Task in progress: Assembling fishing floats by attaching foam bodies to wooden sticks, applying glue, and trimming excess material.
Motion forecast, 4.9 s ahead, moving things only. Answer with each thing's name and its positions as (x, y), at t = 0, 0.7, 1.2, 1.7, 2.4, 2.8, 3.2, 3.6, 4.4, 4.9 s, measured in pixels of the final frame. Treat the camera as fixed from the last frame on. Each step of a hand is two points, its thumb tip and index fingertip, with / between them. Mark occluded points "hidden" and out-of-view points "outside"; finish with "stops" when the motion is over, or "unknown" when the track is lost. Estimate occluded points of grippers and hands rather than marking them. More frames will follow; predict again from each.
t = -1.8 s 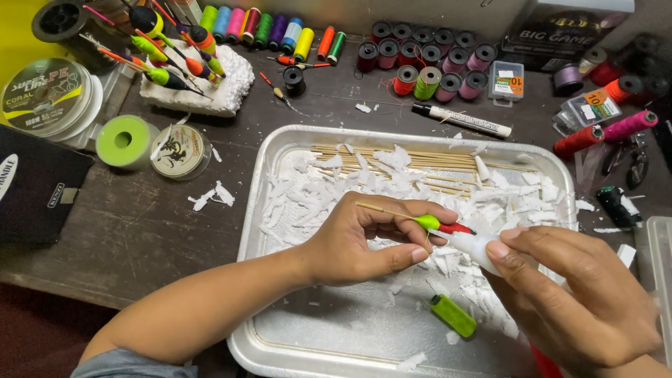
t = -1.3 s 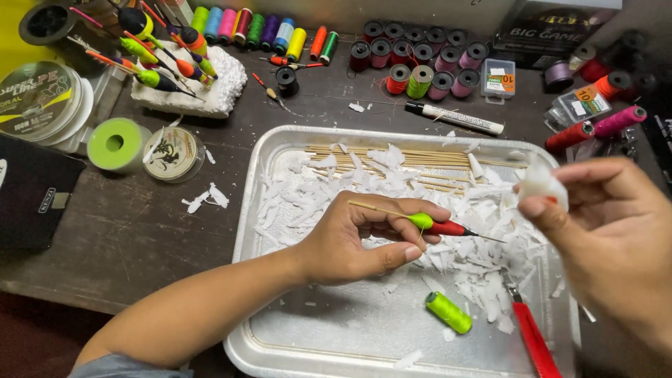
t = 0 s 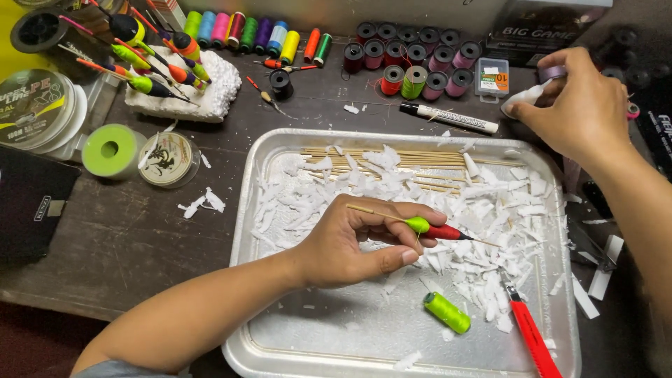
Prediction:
green and red fishing float: (433, 229) (430, 224) (426, 216) (425, 215) (426, 219) (424, 223) (419, 234) (415, 228) stops
white glue bottle cap: hidden hidden hidden hidden hidden hidden hidden hidden (523, 130) (547, 81)
left hand: (416, 256)/(421, 252) (413, 250)/(418, 248) (409, 237)/(414, 239) (408, 236)/(411, 235) (408, 236)/(410, 233) (406, 238)/(404, 238) (406, 248)/(407, 248) (401, 243)/(404, 242) (397, 242)/(396, 238) (398, 242)/(396, 238)
right hand: (510, 108)/(547, 68) (522, 89)/(584, 41) (477, 247)/(481, 230) (475, 243)/(479, 240) (476, 247)/(479, 246) (472, 254)/(473, 255) (461, 268)/(458, 268) (484, 232)/(468, 234) (526, 122)/(516, 109) (558, 64)/(562, 68)

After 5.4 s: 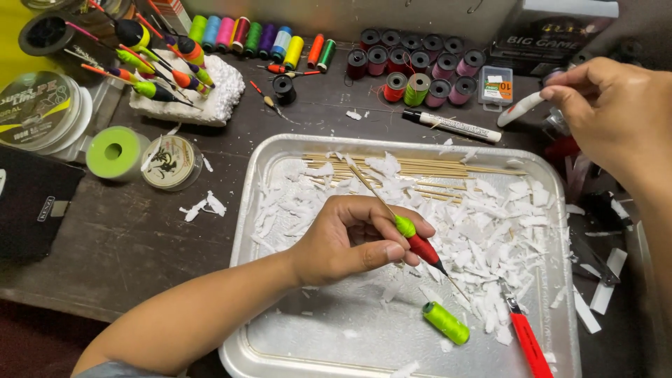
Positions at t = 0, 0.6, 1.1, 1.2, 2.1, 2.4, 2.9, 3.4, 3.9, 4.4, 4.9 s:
green and red fishing float: (415, 238) (415, 234) (413, 235) (413, 236) (413, 236) (412, 234) (403, 212) (402, 206) (435, 186) (444, 195) (449, 178)
white glue bottle: (517, 110) (514, 108) (522, 108) (533, 96) (542, 90) stops
white glue bottle cap: (540, 97) (534, 98) (555, 86) (564, 75) (571, 66) stops
left hand: (401, 252)/(400, 250) (402, 248)/(400, 246) (399, 248)/(399, 249) (399, 249)/(400, 250) (400, 250)/(401, 248) (398, 246)/(397, 244) (391, 225)/(392, 224) (389, 222)/(388, 221) (356, 174)/(361, 164) (357, 192)/(356, 178) (362, 191)/(358, 167)
right hand: (548, 85)/(552, 81) (541, 87)/(545, 84) (538, 99)/(540, 92) (549, 87)/(551, 81) (540, 89)/(564, 48) (531, 92)/(565, 36) (493, 250)/(482, 238) (459, 264)/(455, 256) (492, 242)/(493, 238) (512, 227)/(516, 228) (499, 239)/(499, 238)

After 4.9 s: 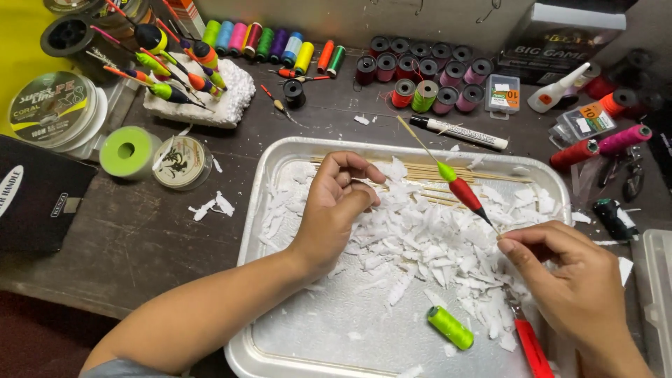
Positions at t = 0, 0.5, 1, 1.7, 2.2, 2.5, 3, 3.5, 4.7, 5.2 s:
green and red fishing float: (456, 183) (459, 182) (466, 189) (469, 172) (467, 177) (460, 186) (435, 224) (434, 228) (389, 204) (394, 219)
lime green thread spool: (450, 327) (450, 327) (450, 327) (450, 327) (450, 327) (450, 327) (450, 327) (450, 327) (457, 341) (457, 335)
left hand: (370, 194)/(366, 170) (406, 218)/(413, 217) (390, 195)/(390, 210) (399, 208)/(394, 200) (400, 209)/(397, 201) (408, 216)/(414, 206) (432, 256)/(428, 222) (434, 250)/(430, 227) (386, 215)/(401, 193) (392, 209)/(405, 198)
right hand: (505, 244)/(504, 244) (477, 267)/(474, 269) (482, 269)/(479, 269) (484, 255)/(489, 253) (482, 258)/(487, 255) (476, 263)/(481, 261) (462, 295)/(466, 292) (453, 312)/(458, 303) (453, 365)/(451, 324) (593, 273)/(581, 266)

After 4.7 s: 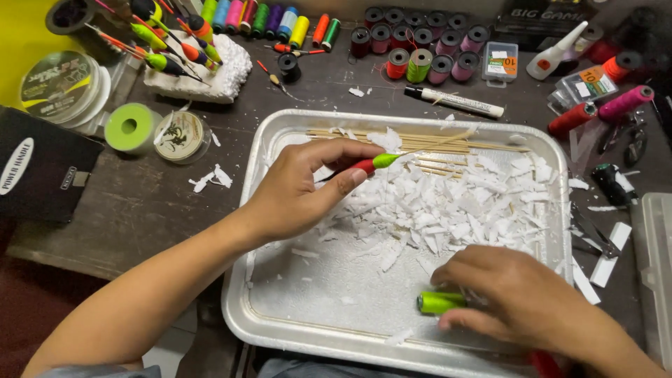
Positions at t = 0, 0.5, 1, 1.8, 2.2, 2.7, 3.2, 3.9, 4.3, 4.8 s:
green and red fishing float: (370, 164) (372, 176) (366, 165) (376, 178) (389, 182) (413, 235) (407, 233) (415, 249) stops
metal nail clipper: (596, 236) (596, 236) (596, 236) (626, 225) (619, 234) (560, 246) (460, 251) (457, 243) stops
left hand: (366, 173)/(382, 153) (371, 167)/(382, 154) (361, 151)/(381, 163) (368, 185)/(377, 147) (381, 194)/(393, 160) (395, 218)/(417, 219) (398, 221)/(410, 213) (413, 233)/(410, 234) (416, 238)/(412, 236) (418, 236)/(413, 236)
right hand: (438, 324)/(438, 287) (577, 233)/(566, 227) (665, 245)/(639, 226) (635, 236)/(621, 228) (632, 253)/(593, 231) (548, 278)/(605, 202) (465, 266)/(473, 216) (472, 253)/(477, 215) (473, 251)/(478, 218) (476, 249)/(480, 218)

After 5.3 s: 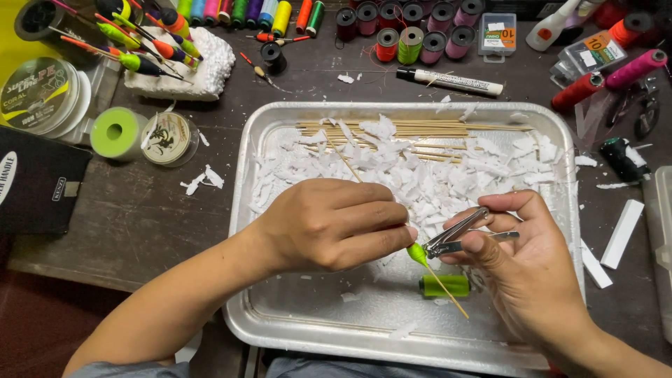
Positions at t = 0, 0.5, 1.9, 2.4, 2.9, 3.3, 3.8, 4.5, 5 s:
green and red fishing float: (412, 245) (411, 245) (342, 115) (340, 130) (344, 131) (339, 128) (342, 135) (369, 153) (379, 149)
metal nail clipper: (457, 235) (458, 236) hidden (516, 254) (571, 251) (617, 249) (582, 223) (584, 247) (584, 247)
left hand: (409, 231)/(403, 230) (411, 231)/(400, 230) (339, 131)/(351, 114) (350, 150)/(347, 134) (343, 148)/(354, 130) (339, 146)/(348, 127) (339, 153)/(349, 131) (370, 172)/(378, 152) (374, 168)/(385, 143)
right hand: (472, 238)/(487, 206) (466, 235)/(491, 208) (494, 264)/(494, 211) (512, 264)/(501, 230) (606, 230)/(616, 191) (578, 235)/(602, 222) (572, 227)/(596, 223) (454, 233)/(434, 211) (426, 223)/(426, 229)

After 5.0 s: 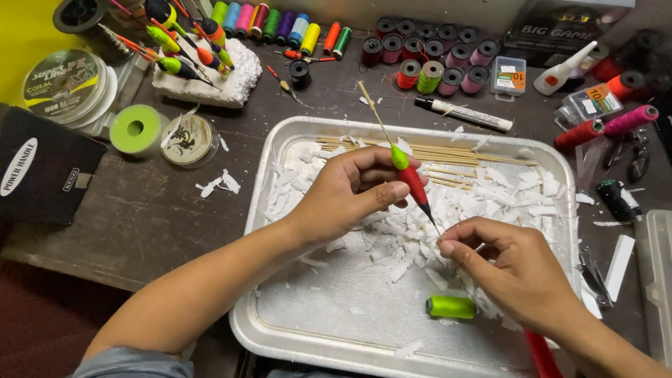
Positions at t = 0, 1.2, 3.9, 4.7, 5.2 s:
green and red fishing float: (406, 172) (443, 170) (392, 133) (396, 145) (399, 157)
lime green thread spool: (450, 307) (450, 307) hidden (556, 122) (555, 125)
left hand: (407, 190)/(417, 168) (443, 224)/(452, 194) (393, 142)/(403, 137) (397, 158)/(407, 149) (407, 179)/(402, 163)
right hand: (443, 246)/(442, 252) (457, 254)/(458, 255) (592, 119)/(627, 85) (550, 128)/(562, 103) (559, 122)/(584, 107)

